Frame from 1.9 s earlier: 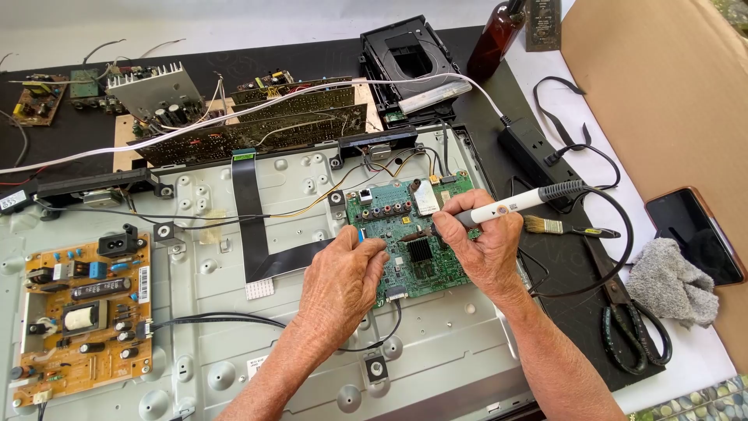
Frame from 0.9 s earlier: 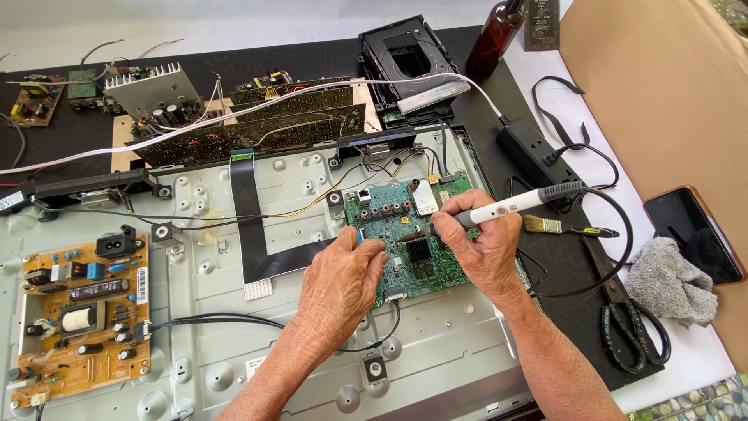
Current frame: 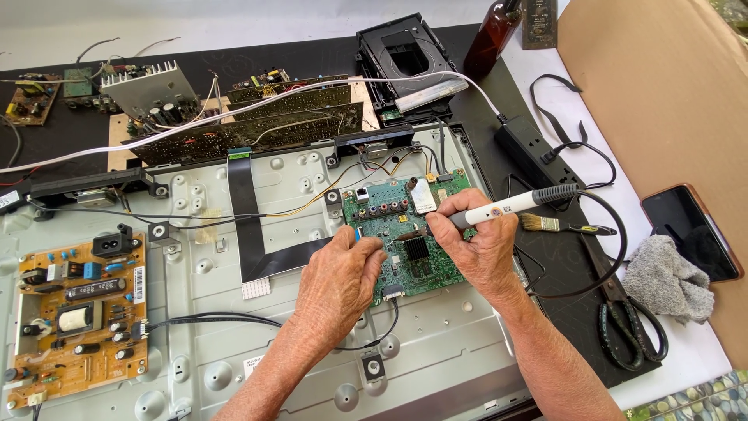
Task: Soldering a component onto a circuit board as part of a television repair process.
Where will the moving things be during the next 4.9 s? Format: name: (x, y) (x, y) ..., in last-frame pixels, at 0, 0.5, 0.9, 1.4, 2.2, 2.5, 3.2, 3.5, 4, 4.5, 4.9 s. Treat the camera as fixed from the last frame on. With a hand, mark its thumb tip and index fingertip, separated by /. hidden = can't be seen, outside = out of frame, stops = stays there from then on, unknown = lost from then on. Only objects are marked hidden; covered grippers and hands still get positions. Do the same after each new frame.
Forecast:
white and gray soldering iron: (494, 209) (492, 212) (493, 213) (509, 228) (492, 229) (491, 229) (490, 220) (490, 219) (490, 218) (486, 220) (489, 240)
left hand: (382, 252)/(379, 249) (365, 266)/(374, 251) (366, 256)/(370, 246) (373, 258)/(377, 252) (376, 259)/(378, 256) (376, 261)/(377, 258) (377, 263)/(378, 260) (376, 263)/(378, 260) (371, 267)/(374, 244) (372, 270)/(375, 253) (370, 260)/(377, 250)
right hand: (428, 208)/(441, 213) (425, 210)/(440, 217) (426, 210)/(441, 217) (438, 216)/(447, 228) (428, 222)/(442, 234) (428, 221)/(442, 233) (428, 217)/(442, 227) (427, 217)/(442, 225) (431, 218)/(444, 224) (427, 221)/(441, 227) (432, 226)/(442, 236)

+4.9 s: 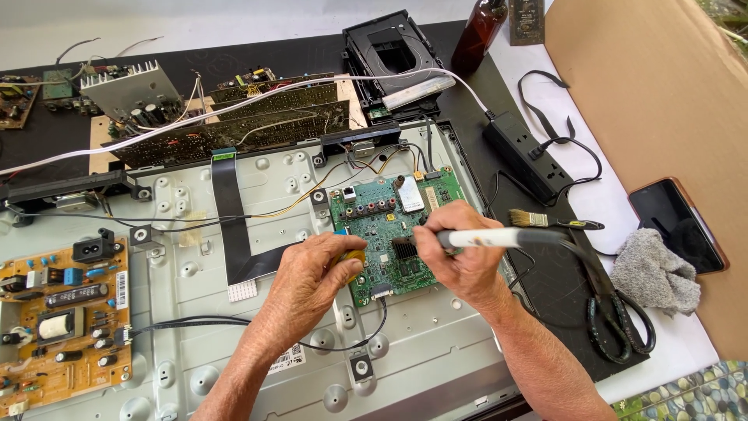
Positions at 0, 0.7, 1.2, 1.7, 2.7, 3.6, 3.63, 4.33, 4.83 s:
white and gray soldering iron: (477, 239) (475, 260) (462, 257) (459, 257) (460, 262) (461, 256) (459, 256) (494, 254) (476, 249)
small yellow solder wire spool: (353, 257) (358, 259) (361, 261) (362, 260) (364, 262) hidden hidden (358, 261) (334, 282)
left hand: (358, 261)/(366, 251) (375, 261)/(375, 247) (373, 265)/(373, 253) (372, 266)/(373, 254) (373, 267)/(375, 259) (373, 268)/(374, 257) (374, 267)/(376, 256) (356, 263)/(368, 250) (329, 289)/(343, 269)
right hand: (419, 225)/(430, 235) (416, 236)/(429, 245) (408, 237)/(424, 240) (404, 238)/(420, 240) (404, 240)/(420, 242) (406, 238)/(421, 241) (407, 237)/(421, 242) (429, 231)/(439, 230) (403, 250)/(413, 246)

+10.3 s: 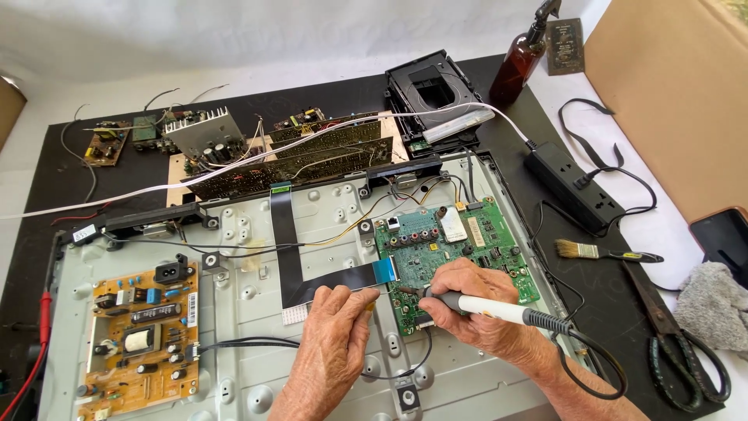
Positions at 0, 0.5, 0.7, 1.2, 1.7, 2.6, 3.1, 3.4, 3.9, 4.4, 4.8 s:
white and gray soldering iron: (485, 308) (490, 307) (484, 307) (500, 305) stops
right hand: (422, 302)/(438, 292) (424, 305)/(438, 294) (422, 306)/(436, 293) (434, 297)/(448, 288) stops

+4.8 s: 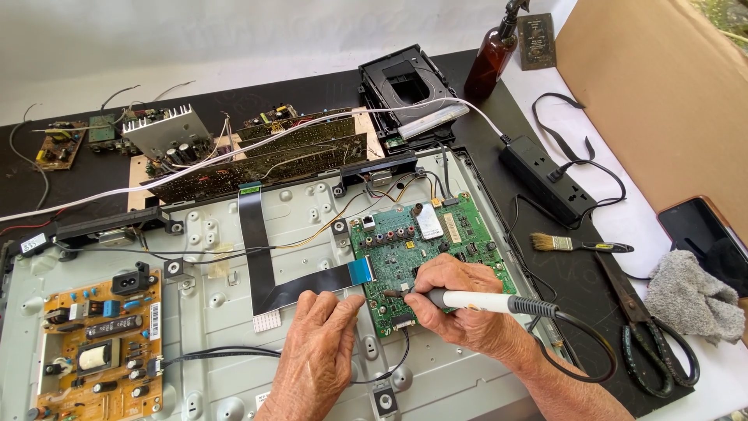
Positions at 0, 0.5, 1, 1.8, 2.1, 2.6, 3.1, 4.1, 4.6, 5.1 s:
white and gray soldering iron: (470, 301) (470, 301) (474, 299) (471, 300) (473, 299) (470, 297) (470, 295) (466, 303) (459, 323) (490, 320)
left hand: (348, 317)/(363, 299) (348, 317)/(363, 298) (348, 317)/(363, 300) (351, 318)/(361, 296) (350, 316)/(363, 297) (350, 316)/(362, 295) (352, 315)/(357, 303) (358, 328)/(360, 310) (358, 328)/(362, 318) (364, 332)/(368, 319)
right hand: (409, 294)/(421, 290) (407, 296)/(420, 290) (409, 294)/(422, 289) (409, 293)/(421, 290) (409, 295)/(422, 291) (408, 293)/(422, 289) (407, 294)/(421, 286) (403, 298)/(420, 293) (399, 310)/(415, 303) (419, 305)/(434, 301)

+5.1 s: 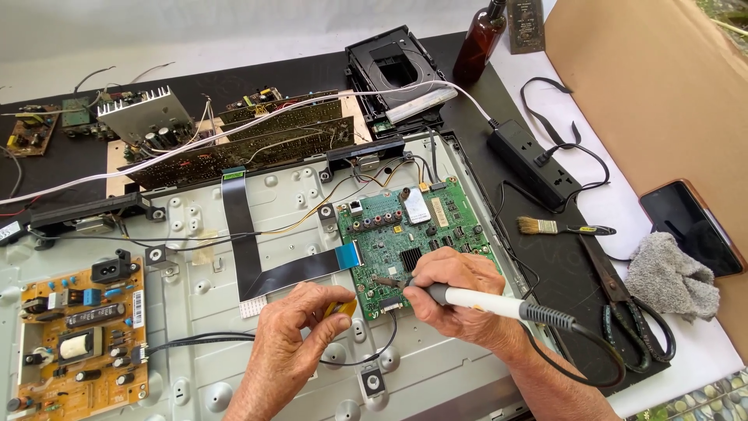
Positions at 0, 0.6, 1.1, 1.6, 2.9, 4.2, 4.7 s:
white and gray soldering iron: (475, 301) (470, 298) (467, 299) (463, 298) (466, 283) stops
left hand: (350, 315)/(355, 303) (353, 313)/(356, 302) (351, 314)/(354, 302) (354, 314)/(356, 304) (351, 314)/(355, 302) (329, 302)/(345, 288) (330, 303)/(347, 290)

